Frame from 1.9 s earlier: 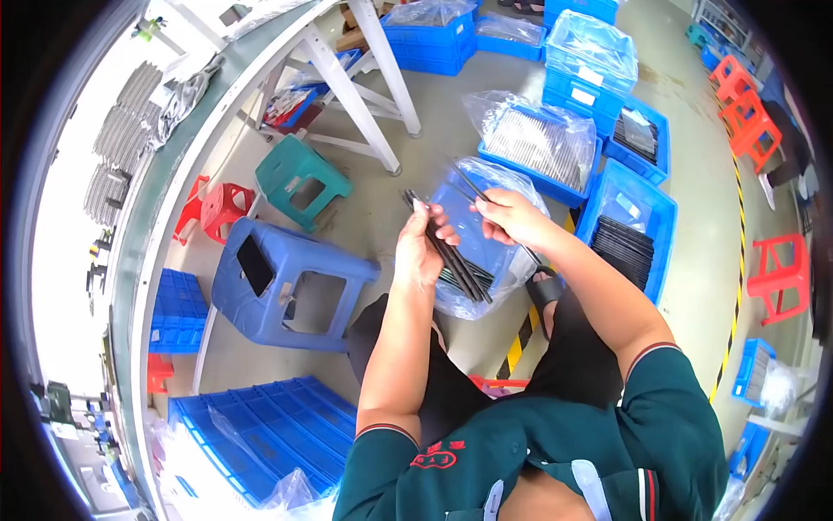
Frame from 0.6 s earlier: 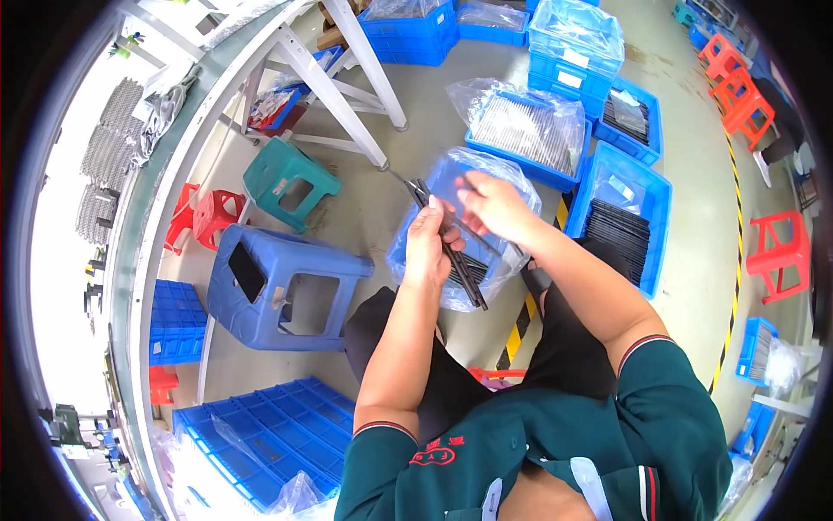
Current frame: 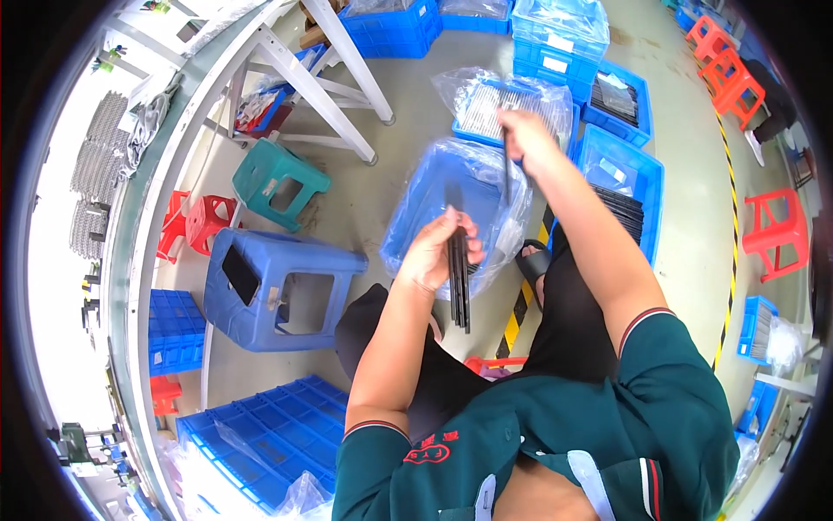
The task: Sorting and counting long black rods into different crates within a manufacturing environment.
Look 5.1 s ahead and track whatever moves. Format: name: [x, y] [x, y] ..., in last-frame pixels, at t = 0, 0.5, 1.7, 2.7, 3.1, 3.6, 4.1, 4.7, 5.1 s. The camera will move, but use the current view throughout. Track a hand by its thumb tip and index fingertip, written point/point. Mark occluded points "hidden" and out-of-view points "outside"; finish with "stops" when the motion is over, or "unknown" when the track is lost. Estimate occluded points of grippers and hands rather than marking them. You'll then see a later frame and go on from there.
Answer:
bundle of black rods: [458, 271] [440, 247] [457, 257] [431, 231] [458, 193] [459, 231] [453, 238] hidden hidden
left hand: [449, 209]/[466, 223] [411, 193]/[434, 203] [442, 192]/[458, 206] [404, 186]/[430, 195] [333, 235]/[358, 238] [317, 240]/[356, 252] [321, 242]/[354, 257] [316, 247]/[356, 257] [323, 244]/[361, 255]
right hand: [498, 109]/[497, 124] [435, 187]/[443, 202] [442, 182]/[447, 185] [399, 180]/[414, 197] [432, 173]/[445, 185] [456, 232]/[459, 227] [466, 240]/[467, 236] [457, 263]/[457, 261] [455, 267]/[456, 267]

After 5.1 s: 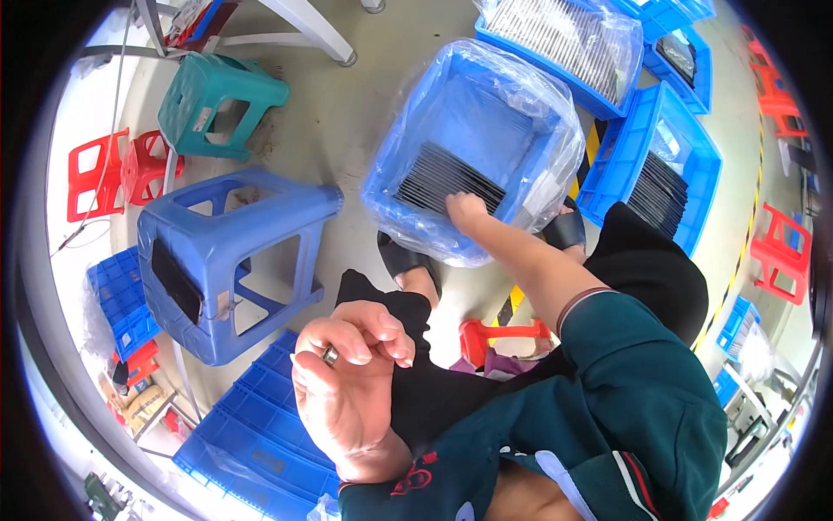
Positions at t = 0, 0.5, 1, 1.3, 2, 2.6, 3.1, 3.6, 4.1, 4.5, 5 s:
bundle of black rods: hidden hidden hidden hidden [648, 168] [651, 164] [648, 189] [692, 174] [542, 243] [520, 216] [525, 167]
small metal ring: [331, 354] [332, 354] [415, 273] [473, 227] [459, 189] [460, 196] [461, 214] [419, 194] [337, 205] [383, 198] hidden
left hand: [283, 361]/[360, 358] [289, 355]/[359, 357] [386, 272]/[429, 278] [455, 216]/[481, 236] [444, 180]/[466, 200] [447, 185]/[468, 207] [448, 204]/[472, 223] [396, 179]/[433, 199] [307, 202]/[356, 200] [348, 188]/[398, 194] [396, 191]/[435, 208]
right hand: [454, 205]/[455, 204] [453, 221]/[455, 219] [632, 105]/[625, 90] [676, 209]/[676, 193] [655, 182]/[656, 174] [658, 184]/[657, 177] [650, 203]/[660, 200] [684, 184]/[688, 191] [530, 287]/[538, 282] [511, 267]/[526, 262] [514, 204]/[525, 203]

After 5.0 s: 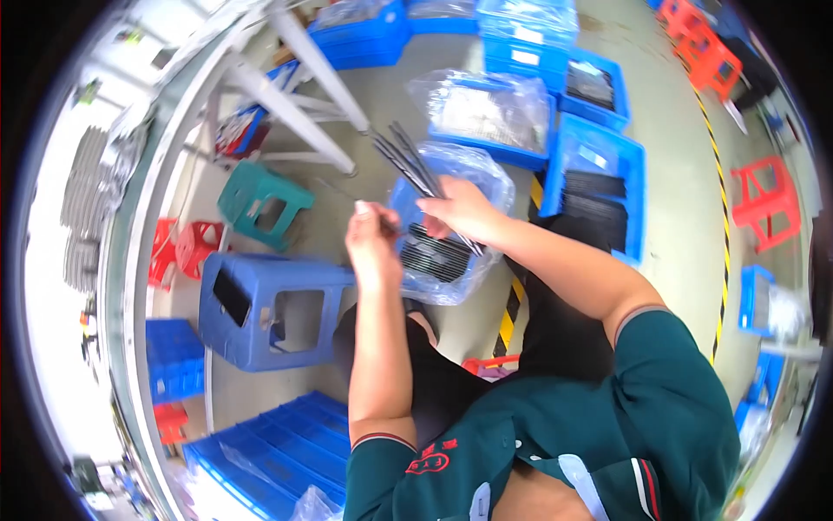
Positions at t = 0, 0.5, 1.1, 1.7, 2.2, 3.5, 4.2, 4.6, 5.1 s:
bundle of black rods: [426, 186] [461, 127] [410, 190] [422, 220] [429, 209] [411, 201] [427, 215] [436, 212] [456, 219]
left hand: [360, 203]/[381, 212] [446, 248]/[452, 270] [438, 227]/[451, 244] [341, 210]/[361, 211] [389, 202]/[407, 209] [405, 220]/[427, 234] [352, 203]/[372, 206] [382, 201]/[399, 213] [451, 233]/[459, 256]
right hand: [421, 203]/[432, 205] [434, 133]/[450, 147] [405, 206]/[420, 214] [421, 242]/[428, 233] [408, 215]/[415, 224] [403, 208]/[419, 216] [419, 222]/[430, 218] [419, 204]/[431, 205] [441, 129]/[452, 142]

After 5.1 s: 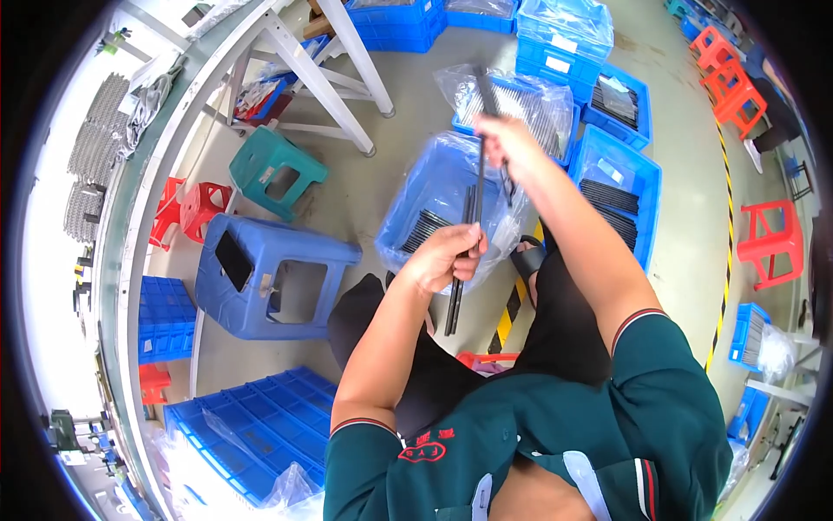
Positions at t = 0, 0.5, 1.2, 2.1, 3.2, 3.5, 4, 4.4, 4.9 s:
bundle of black rods: [479, 208] [452, 214] [432, 209] [458, 210] [432, 223] [416, 223] [421, 221] [422, 220] [451, 243]
left hand: [474, 221]/[478, 245] [439, 196]/[458, 214] [366, 179]/[386, 183] [434, 188]/[448, 207] [397, 188]/[418, 196] [364, 184]/[383, 186] [372, 182]/[395, 184] [391, 178]/[409, 184] [434, 190]/[451, 208]
right hand: [477, 118]/[484, 133] [437, 192]/[447, 198] [444, 209]/[456, 209] [447, 173]/[453, 179] [433, 180]/[447, 190] [441, 203]/[452, 211] [446, 207]/[459, 211] [440, 202]/[449, 209] [442, 168]/[447, 177]

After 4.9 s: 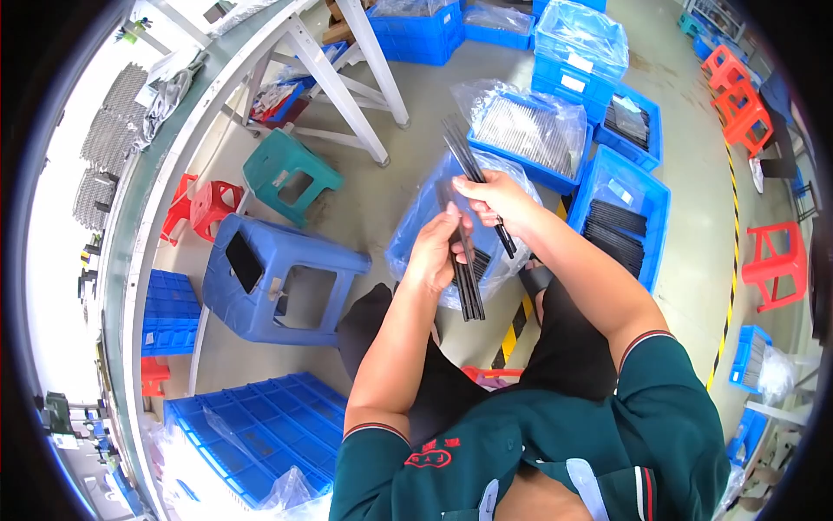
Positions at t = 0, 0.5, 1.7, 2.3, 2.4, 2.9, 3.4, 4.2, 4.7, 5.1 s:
bundle of black rods: [462, 258] [461, 272] [448, 242] [469, 270] [475, 272] [468, 260] [432, 243] [447, 244] [473, 276] [460, 248]
left hand: [448, 205]/[463, 222] [457, 220]/[475, 239] [433, 195]/[452, 203] [470, 214]/[483, 234] [486, 229]/[493, 252] [452, 212]/[471, 226] [399, 199]/[420, 205] [433, 200]/[453, 214] [484, 244]/[488, 264] [438, 211]/[457, 226]
right hand: [457, 183]/[461, 192] [510, 128]/[513, 147] [458, 213]/[466, 216] [454, 180]/[462, 194] [481, 144]/[486, 158] [458, 176]/[475, 189] [458, 195]/[464, 196] [457, 202]/[454, 198] [506, 124]/[501, 143] [453, 189]/[464, 206]

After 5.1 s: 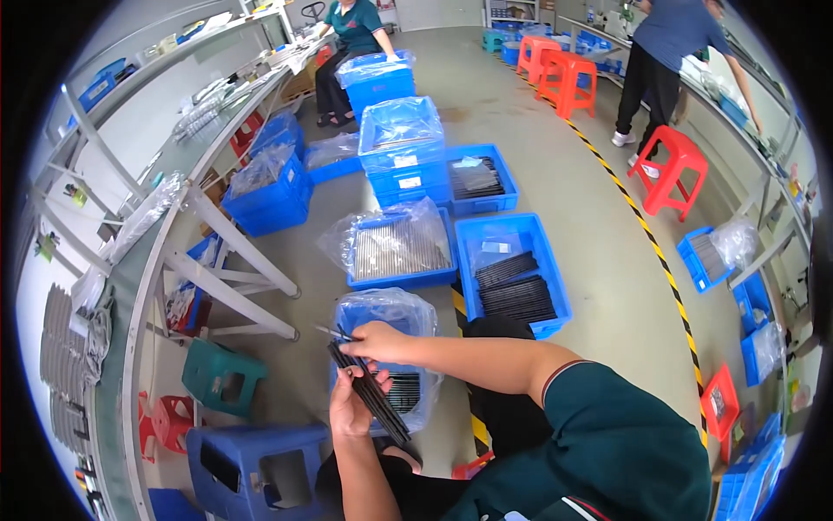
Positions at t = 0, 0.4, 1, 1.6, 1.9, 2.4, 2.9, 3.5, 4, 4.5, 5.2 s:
bundle of black rods: [370, 392] [344, 390] [343, 392] [378, 390] [396, 400] [365, 395] [348, 348] [394, 392] hidden hidden hidden
small metal ring: hidden hidden hidden hidden hidden hidden [286, 407] [276, 432] [274, 431] [296, 389] [323, 375]
left hand: [335, 375]/[357, 378] [307, 372]/[326, 371] [310, 371]/[328, 367] [345, 363]/[363, 367] [372, 368]/[391, 380] [332, 371]/[353, 372] [275, 409]/[293, 405] [258, 438]/[285, 431] [259, 434]/[284, 429] [281, 391]/[301, 391] [311, 372]/[328, 377]
right hand: [340, 350]/[357, 357] [352, 355]/[347, 356] [359, 377]/[337, 358] [335, 352]/[349, 359] [360, 254]/[363, 270] [329, 359]/[349, 366] [321, 341]/[333, 346] [382, 397]/[383, 394] [401, 398]/[401, 393] [406, 310]/[401, 307] [525, 270]/[518, 261]

